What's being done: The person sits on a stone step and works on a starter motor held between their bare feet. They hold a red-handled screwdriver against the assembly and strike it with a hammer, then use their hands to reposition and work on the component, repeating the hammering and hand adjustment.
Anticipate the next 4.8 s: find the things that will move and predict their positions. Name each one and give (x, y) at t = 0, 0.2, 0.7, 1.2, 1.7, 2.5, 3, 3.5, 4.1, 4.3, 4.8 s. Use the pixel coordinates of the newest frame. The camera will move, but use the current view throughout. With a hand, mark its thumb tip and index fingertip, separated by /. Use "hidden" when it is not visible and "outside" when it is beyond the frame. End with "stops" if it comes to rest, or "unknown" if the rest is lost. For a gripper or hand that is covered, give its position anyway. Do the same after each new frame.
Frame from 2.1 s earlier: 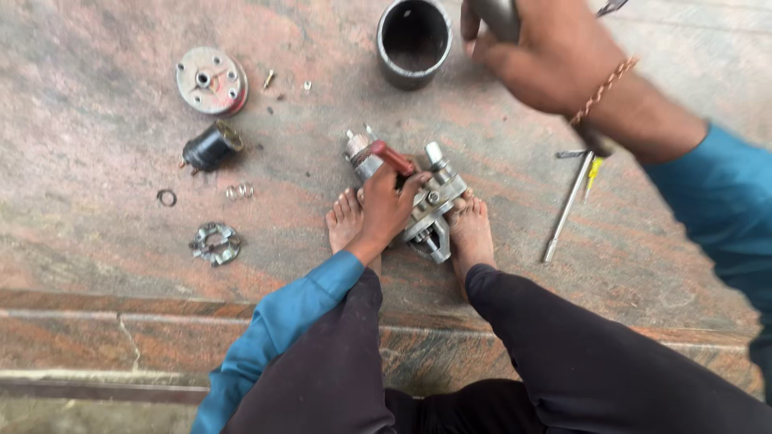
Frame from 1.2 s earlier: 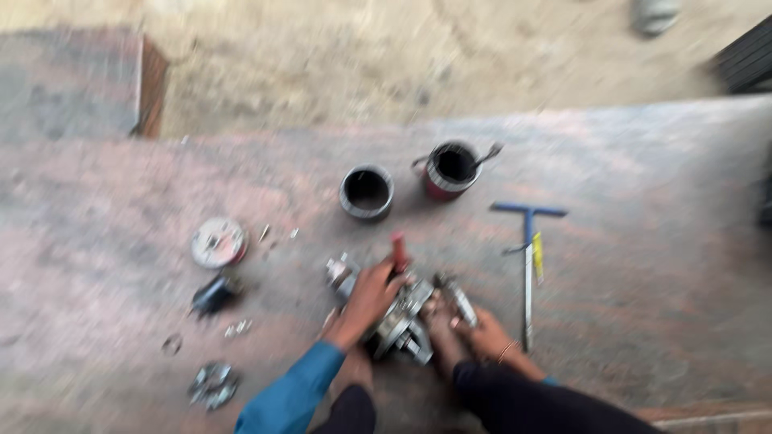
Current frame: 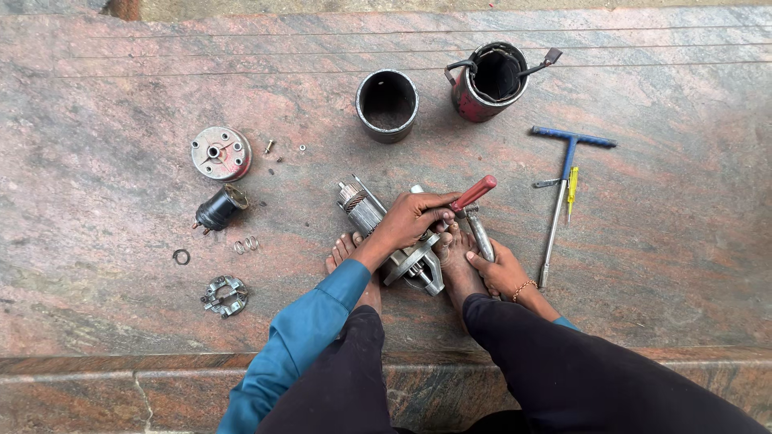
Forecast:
left hand: (449, 213)/(461, 192) (447, 209)/(459, 187) (452, 209)/(466, 188) (445, 207)/(461, 189) (445, 206)/(461, 186) (438, 212)/(453, 202) (443, 214)/(450, 205) stops
right hand: (469, 255)/(469, 246) (469, 255)/(469, 246) (469, 250)/(467, 235) (466, 247)/(466, 240) (461, 243)/(459, 228) (460, 245)/(461, 239) (463, 251)/(461, 242) stops

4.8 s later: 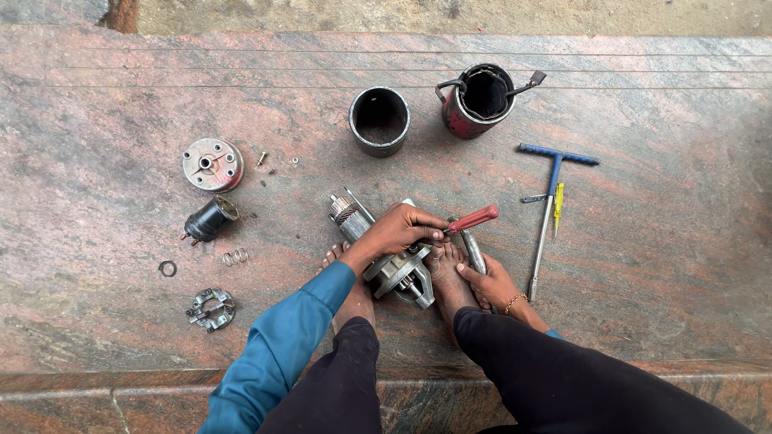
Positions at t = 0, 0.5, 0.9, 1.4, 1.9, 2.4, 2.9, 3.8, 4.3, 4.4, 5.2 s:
red-handled screwdriver: (469, 221) (469, 219) (474, 219) (474, 218) (474, 210) (469, 196) (451, 177) (450, 173) (448, 168) (446, 167) (446, 176)
metal hammer: (474, 253) (474, 253) (529, 247) (535, 242) (571, 227) (559, 205) (517, 204) (634, 106) (571, 117) (619, 96) (494, 141)
left hand: (440, 234)/(449, 225) (438, 233)/(447, 225) (442, 232)/(449, 223) (442, 230)/(449, 220) (440, 227)/(448, 219) (437, 216)/(443, 204) (433, 211)/(438, 207) (430, 206)/(433, 198) (427, 204)/(431, 196) (427, 202)/(430, 195) (422, 210)/(424, 203)
right hand: (461, 267)/(461, 263) (463, 268)/(464, 268) (522, 255)/(519, 259) (537, 258)/(550, 253) (542, 231)/(559, 224) (537, 210)/(555, 203) (515, 211)/(529, 201) (574, 126)/(589, 127) (541, 125)/(556, 117) (561, 102)/(576, 99) (504, 159)/(514, 141)

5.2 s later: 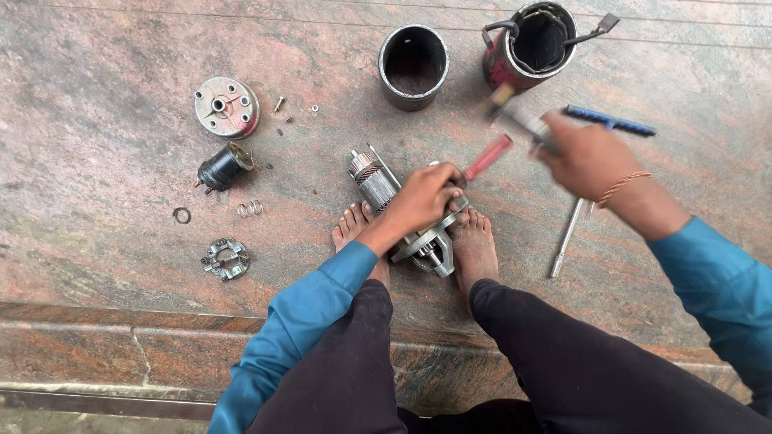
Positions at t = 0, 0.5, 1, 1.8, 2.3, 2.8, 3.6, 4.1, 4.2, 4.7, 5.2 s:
red-handled screwdriver: (484, 160) (471, 148) (467, 144) (459, 137) (465, 149) (447, 137) (433, 138) (432, 135) (423, 131) (428, 128) (439, 122)
metal hammer: (537, 130) (577, 113) (576, 113) (548, 92) (525, 99) (604, 51) (679, 26) (620, 20) (644, 1) (568, 59) (538, 84)
left hand: (455, 191)/(458, 185) (453, 183)/(454, 177) (450, 179)/(450, 175) (445, 175)/(442, 171) (446, 185)/(439, 176) (438, 175)/(433, 170) (437, 178)/(425, 172) (431, 176)/(426, 173) (430, 170)/(427, 167) (433, 171)/(428, 162) (440, 166)/(431, 161)
right hand: (544, 150)/(557, 132) (554, 136)/(569, 126) (548, 139)/(563, 129) (461, 251)/(451, 207) (465, 245)/(456, 211) (462, 250)/(455, 205) (459, 251)/(454, 204) (461, 252)/(454, 204) stops

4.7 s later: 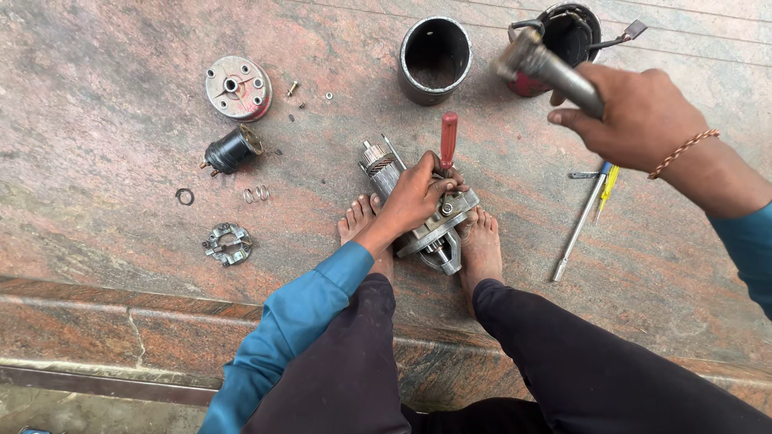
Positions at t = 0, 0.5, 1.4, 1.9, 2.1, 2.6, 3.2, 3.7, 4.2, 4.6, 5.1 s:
red-handled screwdriver: (448, 142) (458, 138) (438, 135) (456, 137) (470, 147) (460, 143) (450, 147) (444, 151) (435, 187) (420, 161) (437, 159)
metal hammer: (577, 89) (548, 109) (633, 33) (595, 60) (576, 74) (589, 58) (614, 24) (579, 63) (530, 121) (577, 36) (561, 88)
left hand: (449, 180)/(445, 171) (456, 176)/(448, 171) (447, 173)/(446, 169) (458, 178)/(451, 170) (463, 186)/(452, 177) (462, 182)/(449, 175) (461, 185)/(450, 178) (459, 184)/(446, 179) (461, 194)/(448, 188) (448, 186)/(437, 176) (454, 189)/(442, 174)

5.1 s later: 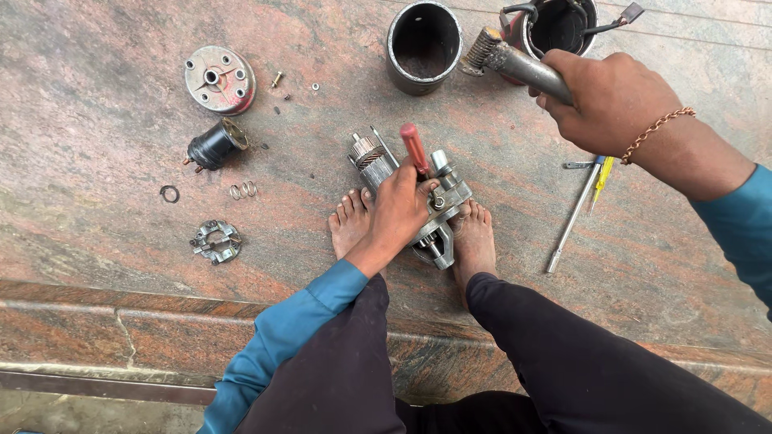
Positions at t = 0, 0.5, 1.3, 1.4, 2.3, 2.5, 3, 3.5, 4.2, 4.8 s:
red-handled screwdriver: (416, 152) (421, 150) (405, 155) (413, 155) (410, 155) (407, 156) (411, 162) (407, 165) (466, 154) (489, 156)
metal hammer: (540, 78) (589, 49) (524, 57) (525, 62) (589, 38) (485, 60) (454, 105) (474, 29) (524, 161) (537, 218)
left hand: (433, 181)/(422, 167) (436, 184)/(422, 169) (425, 184)/(416, 172) (429, 185)/(419, 173) (431, 185)/(414, 183) (430, 185)/(416, 177) (434, 191)/(424, 181) (428, 189)/(415, 170) (454, 185)/(461, 167) (457, 183)/(474, 170)
right hand: (457, 245)/(453, 200) (460, 246)/(453, 204) (457, 250)/(451, 203) (457, 250)/(450, 205) (458, 249)/(455, 212) (461, 243)/(454, 208) (457, 258)/(457, 211) (452, 250)/(451, 204) (475, 236)/(483, 209) (513, 231)/(518, 228)

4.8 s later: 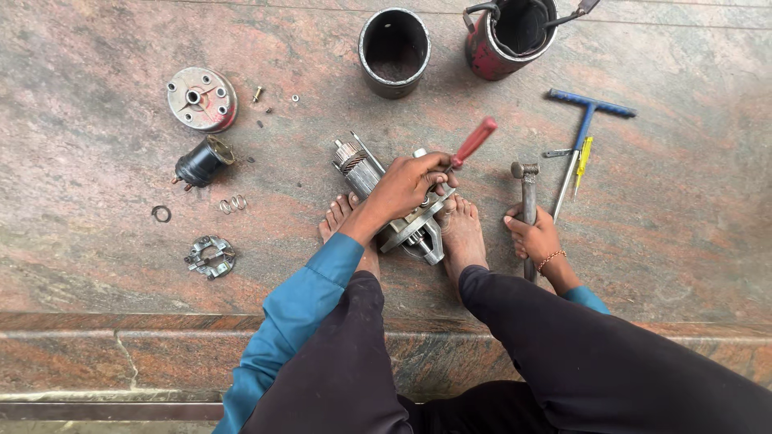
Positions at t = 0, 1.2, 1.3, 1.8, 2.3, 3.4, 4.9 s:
red-handled screwdriver: (472, 145) (497, 178) (498, 177) (507, 197) (509, 196) (472, 144) (485, 149)
metal hammer: (530, 205) (535, 211) (536, 211) (539, 213) (717, 255) (507, 203) (650, 130)
left hand: (443, 176)/(459, 161) (458, 190)/(472, 181) (457, 191)/(472, 181) (461, 196)/(480, 188) (456, 195)/(480, 188) (445, 168)/(456, 158) (455, 177)/(464, 169)
right hand: (507, 220)/(512, 217) (513, 221)/(518, 219) (514, 222)/(518, 219) (508, 222)/(514, 219) (469, 244)/(462, 201) (492, 215)/(501, 204) (599, 147)/(601, 145)

